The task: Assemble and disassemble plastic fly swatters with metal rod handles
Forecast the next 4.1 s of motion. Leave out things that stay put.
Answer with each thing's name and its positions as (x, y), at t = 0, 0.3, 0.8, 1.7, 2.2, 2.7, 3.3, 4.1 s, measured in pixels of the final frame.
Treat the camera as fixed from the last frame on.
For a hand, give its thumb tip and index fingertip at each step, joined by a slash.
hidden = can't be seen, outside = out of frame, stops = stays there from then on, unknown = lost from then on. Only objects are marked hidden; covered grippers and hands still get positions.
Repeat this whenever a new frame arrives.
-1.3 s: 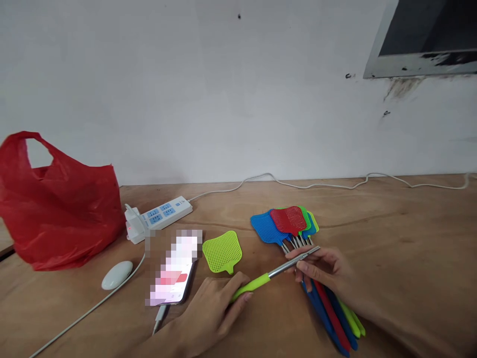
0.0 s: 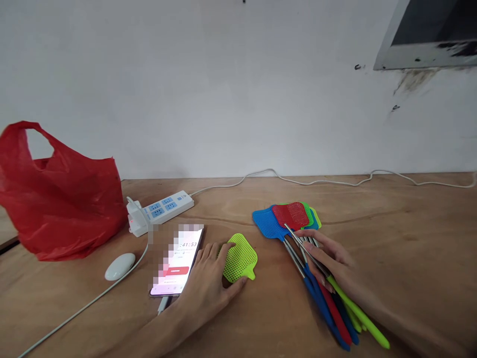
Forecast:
lime green fly swatter head: (240, 259) (241, 264) (244, 266) (243, 259) (239, 254) (241, 257) (252, 242) (273, 215)
metal rod handle with lime green grip: (335, 284) (335, 284) (335, 284) (293, 294) (294, 288) (336, 315) (340, 306) (295, 290)
left hand: (242, 277)/(237, 247) (243, 287)/(237, 250) (248, 291)/(239, 256) (249, 276)/(241, 244) (235, 249)/(228, 227) (236, 252)/(232, 227) (226, 240)/(225, 224) (242, 260)/(242, 266)
right hand: (302, 239)/(292, 235) (303, 240)/(293, 234) (302, 240)/(292, 234) (294, 300)/(280, 286) (292, 293)/(281, 281) (291, 291)/(281, 284) (291, 272)/(283, 264) (281, 257)/(278, 260)

